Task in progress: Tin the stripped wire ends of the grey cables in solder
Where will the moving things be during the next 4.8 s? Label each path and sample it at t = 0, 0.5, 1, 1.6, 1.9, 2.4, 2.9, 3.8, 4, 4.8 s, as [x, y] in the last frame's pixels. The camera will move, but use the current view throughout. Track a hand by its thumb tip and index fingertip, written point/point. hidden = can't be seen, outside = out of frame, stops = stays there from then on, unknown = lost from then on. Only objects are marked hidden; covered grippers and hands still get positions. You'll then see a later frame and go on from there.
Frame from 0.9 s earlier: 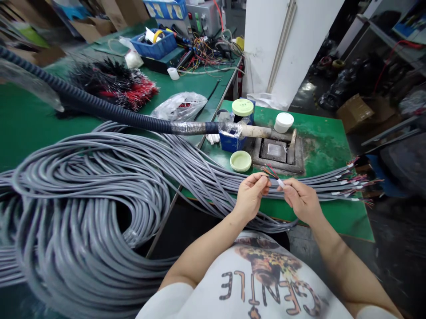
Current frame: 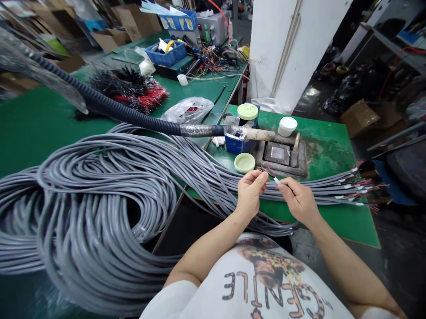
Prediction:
grey cable with stripped wire ends: [278, 182] [281, 183] [279, 181] [288, 194] [287, 191] [299, 182] [299, 181] [287, 192] [287, 192] [299, 179]
left hand: [266, 173]/[264, 179] [276, 190]/[275, 190] [268, 186]/[265, 188] [256, 197]/[261, 195] stops
right hand: [279, 186]/[277, 191] [278, 182]/[270, 186] [273, 185]/[271, 186] [249, 156]/[252, 161] [249, 157]/[250, 161] [277, 148]/[280, 153] [287, 151]/[287, 153] [249, 157]/[250, 160] [252, 155]/[253, 158] [285, 150]/[286, 153]

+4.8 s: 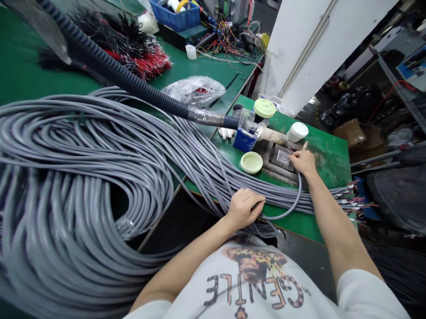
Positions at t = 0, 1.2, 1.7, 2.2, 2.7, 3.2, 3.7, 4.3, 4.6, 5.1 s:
grey cable with stripped wire ends: [300, 187] [279, 184] [277, 198] [282, 207] [281, 214] [273, 212] [268, 209] [261, 199] [272, 211] [260, 200]
left hand: [263, 203]/[265, 201] [280, 189]/[274, 183] [277, 193]/[280, 187] [286, 208]/[285, 212] [281, 207]/[279, 210] [273, 208]/[272, 211] [264, 199]/[266, 197] [259, 192]/[263, 190] [270, 204]/[272, 203] [255, 190]/[260, 188]

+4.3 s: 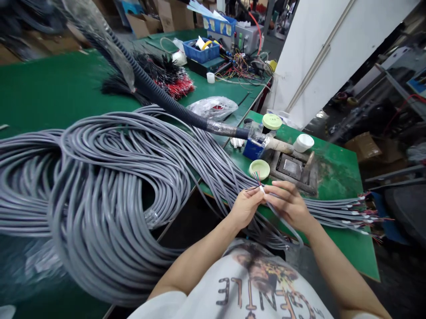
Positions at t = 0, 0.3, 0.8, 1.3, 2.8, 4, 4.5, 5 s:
grey cable with stripped wire ends: [268, 200] [277, 212] [267, 201] [299, 176] [310, 173] [281, 213] [281, 216] [285, 209]
left hand: [266, 192]/[269, 192] [276, 205]/[278, 205] [262, 191]/[266, 191] [258, 199]/[261, 192] [255, 201]/[259, 195] [278, 203]/[281, 211] [279, 206]/[282, 211] [280, 206]/[284, 203]
right hand: [276, 203]/[265, 196] [275, 182]/[275, 185] [279, 190]/[272, 186] [281, 165]/[276, 161] [307, 156]/[305, 155] [290, 237]/[282, 234] [291, 238]/[282, 234] [290, 233]/[287, 228]

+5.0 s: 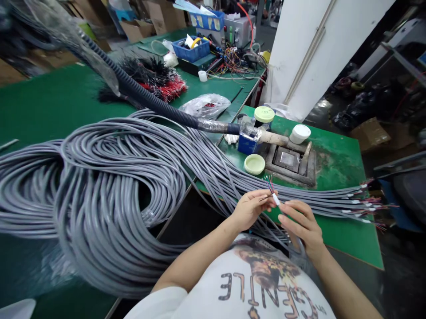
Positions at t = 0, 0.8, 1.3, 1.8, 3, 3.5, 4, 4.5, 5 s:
grey cable with stripped wire ends: [278, 201] [344, 285] hidden hidden hidden hidden hidden hidden hidden
grey cable with stripped wire ends: hidden hidden [288, 245] hidden [283, 212] [276, 210] [274, 208] [273, 209] [279, 211]
left hand: [271, 198]/[276, 195] [283, 212]/[285, 211] [297, 212]/[295, 208] [297, 236]/[297, 229] [278, 194]/[273, 197] [270, 194]/[266, 193] [268, 193]/[263, 192] [264, 196]/[263, 197] [268, 196]/[267, 197]
right hand: [284, 225]/[279, 220] [344, 284]/[339, 272] [293, 248]/[284, 242] unknown

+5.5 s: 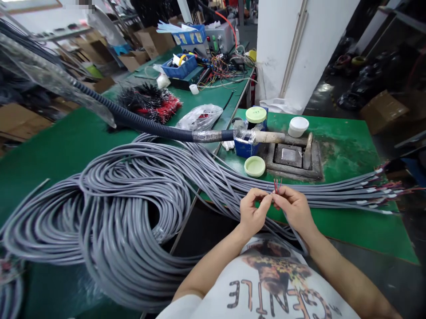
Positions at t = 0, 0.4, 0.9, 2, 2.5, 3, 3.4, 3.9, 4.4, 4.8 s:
grey cable with stripped wire ends: [280, 200] [308, 207] [302, 191] [321, 177] [305, 185] [301, 188] [313, 178] [318, 177] [313, 190] [275, 190]
left hand: [270, 198]/[270, 200] [251, 193]/[251, 196] [262, 203]/[262, 204] [263, 205]/[262, 205] [263, 205]/[262, 205] [263, 204]/[262, 205] [263, 205]/[263, 206] [263, 205]/[262, 205] [262, 202]/[262, 204] [265, 189]/[267, 187]
right hand: [272, 195]/[274, 201] [279, 170]/[284, 178] [259, 162]/[260, 165] [299, 151]/[300, 156] [268, 158]/[274, 163] [260, 160]/[262, 164] [284, 152]/[289, 157] [295, 152]/[300, 158] [288, 161]/[293, 171] [274, 190]/[283, 201]

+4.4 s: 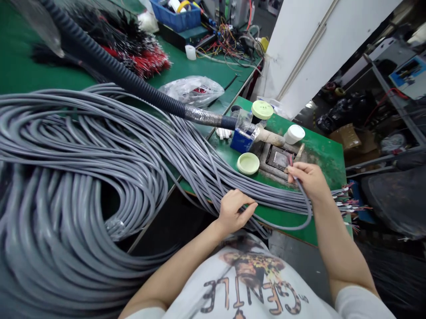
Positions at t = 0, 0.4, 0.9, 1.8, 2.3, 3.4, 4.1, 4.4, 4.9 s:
grey cable with stripped wire ends: [307, 200] [276, 196] [278, 198] [287, 208] [276, 193] [267, 192] [268, 212] [269, 211] [262, 209]
left hand: [255, 204]/[254, 205] [268, 194]/[267, 191] [253, 180]/[252, 175] [276, 202]/[276, 198] [267, 188]/[263, 185] [268, 191]/[271, 183] [269, 203]/[271, 204] [269, 203]/[271, 206] [260, 196]/[266, 196]
right hand: [289, 168]/[289, 178] [275, 196]/[280, 207] [273, 199]/[280, 210] [275, 188]/[269, 188] [272, 190]/[267, 188] [271, 199]/[271, 176] [275, 175]/[272, 181] [263, 184]/[263, 195] [271, 187]/[267, 184]

